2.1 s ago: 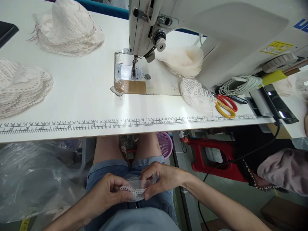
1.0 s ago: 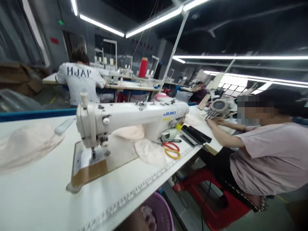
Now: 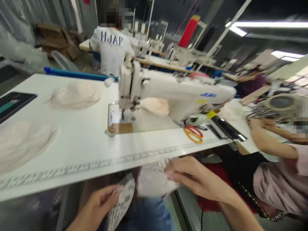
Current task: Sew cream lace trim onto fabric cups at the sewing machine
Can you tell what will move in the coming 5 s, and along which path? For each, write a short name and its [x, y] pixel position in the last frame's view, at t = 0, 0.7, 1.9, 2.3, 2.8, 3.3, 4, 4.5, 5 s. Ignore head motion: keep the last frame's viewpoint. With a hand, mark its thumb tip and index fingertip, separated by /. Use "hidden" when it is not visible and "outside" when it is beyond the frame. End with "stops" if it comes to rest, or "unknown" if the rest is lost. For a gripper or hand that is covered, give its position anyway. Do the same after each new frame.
cream lace cup with sheer mesh lining: [154, 180] [119, 227] outside outside outside outside outside outside outside
right hand: [168, 174]/[164, 180] [120, 212]/[123, 208] outside outside outside outside outside outside outside

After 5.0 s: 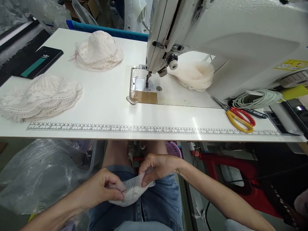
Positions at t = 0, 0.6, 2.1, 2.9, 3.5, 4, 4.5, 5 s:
left hand: [126, 197]/[126, 202] [127, 198]/[129, 191] [125, 196]/[128, 187] [131, 190]/[132, 196] [129, 189]/[129, 197] [131, 198]/[124, 204] [128, 195]/[124, 202] [128, 192]/[121, 199]
right hand: [143, 189]/[139, 188] [143, 189]/[139, 185] [141, 189]/[141, 186] [143, 197]/[143, 191] [140, 203]/[139, 193] [136, 200]/[137, 195] [140, 204]/[137, 197] [138, 202]/[138, 194]

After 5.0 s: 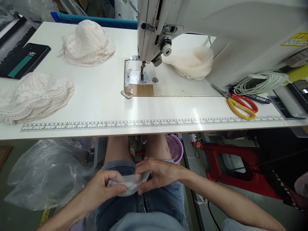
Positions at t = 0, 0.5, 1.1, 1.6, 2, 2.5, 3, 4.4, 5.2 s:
cream lace cup with sheer mesh lining: [129, 185] [131, 186] [130, 184] [131, 184] [128, 184] [128, 173] [118, 155] [130, 180] [129, 182]
left hand: [129, 185]/[123, 192] [132, 188]/[130, 192] [131, 185]/[129, 191] [130, 184]/[124, 192] [129, 181]/[128, 188] [127, 178]/[125, 186] [116, 152]/[116, 156] [124, 185]/[126, 191] [123, 189]/[122, 197]
right hand: [139, 194]/[139, 187] [140, 189]/[137, 186] [143, 187]/[140, 184] [145, 183]/[141, 182] [139, 185]/[138, 182] [137, 170]/[136, 171] [121, 169]/[113, 159] [138, 176]/[136, 172] [139, 175]/[139, 173]

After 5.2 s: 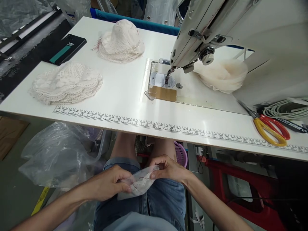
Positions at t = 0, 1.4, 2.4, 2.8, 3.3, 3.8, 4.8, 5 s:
left hand: [132, 188]/[130, 195] [141, 184]/[142, 188] [133, 187]/[140, 190] [130, 188]/[139, 188] [133, 181]/[141, 183] [136, 192]/[135, 188] [139, 192]/[129, 195] [138, 194]/[127, 197]
right hand: [151, 178]/[149, 175] [151, 183]/[147, 177] [150, 181]/[145, 178] [151, 173]/[149, 173] [151, 169]/[150, 170] [146, 176]/[145, 177] [152, 188]/[150, 174] [151, 190]/[150, 178]

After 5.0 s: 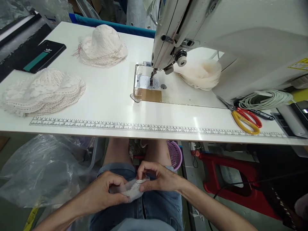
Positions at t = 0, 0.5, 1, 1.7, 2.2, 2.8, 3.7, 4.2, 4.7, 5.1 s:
left hand: [130, 199]/[119, 204] [129, 194]/[117, 200] [129, 191]/[121, 197] [131, 193]/[123, 199] [132, 189]/[122, 191] [129, 189]/[120, 195] [128, 191]/[126, 196] [126, 194]/[129, 196] [133, 191]/[125, 196] [131, 192]/[127, 199]
right hand: [141, 193]/[141, 181] [138, 189]/[140, 177] [136, 188]/[137, 178] [136, 181]/[139, 178] [135, 182]/[139, 179] [134, 195]/[137, 186] [138, 193]/[138, 183] [143, 184]/[140, 180] [142, 191]/[138, 184] [139, 192]/[138, 187]

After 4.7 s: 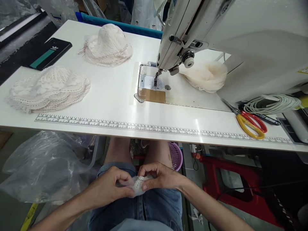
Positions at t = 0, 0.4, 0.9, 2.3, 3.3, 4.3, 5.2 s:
left hand: [134, 192]/[126, 196] [132, 192]/[129, 199] [137, 188]/[132, 197] [130, 193]/[130, 198] [137, 193]/[134, 195] [139, 188]/[135, 191] [146, 184]/[138, 186]
right hand: [144, 192]/[140, 184] [141, 193]/[140, 188] [139, 192]/[140, 186] [145, 180]/[144, 177] [143, 183]/[144, 179] [141, 190]/[143, 185] [143, 189]/[145, 186]

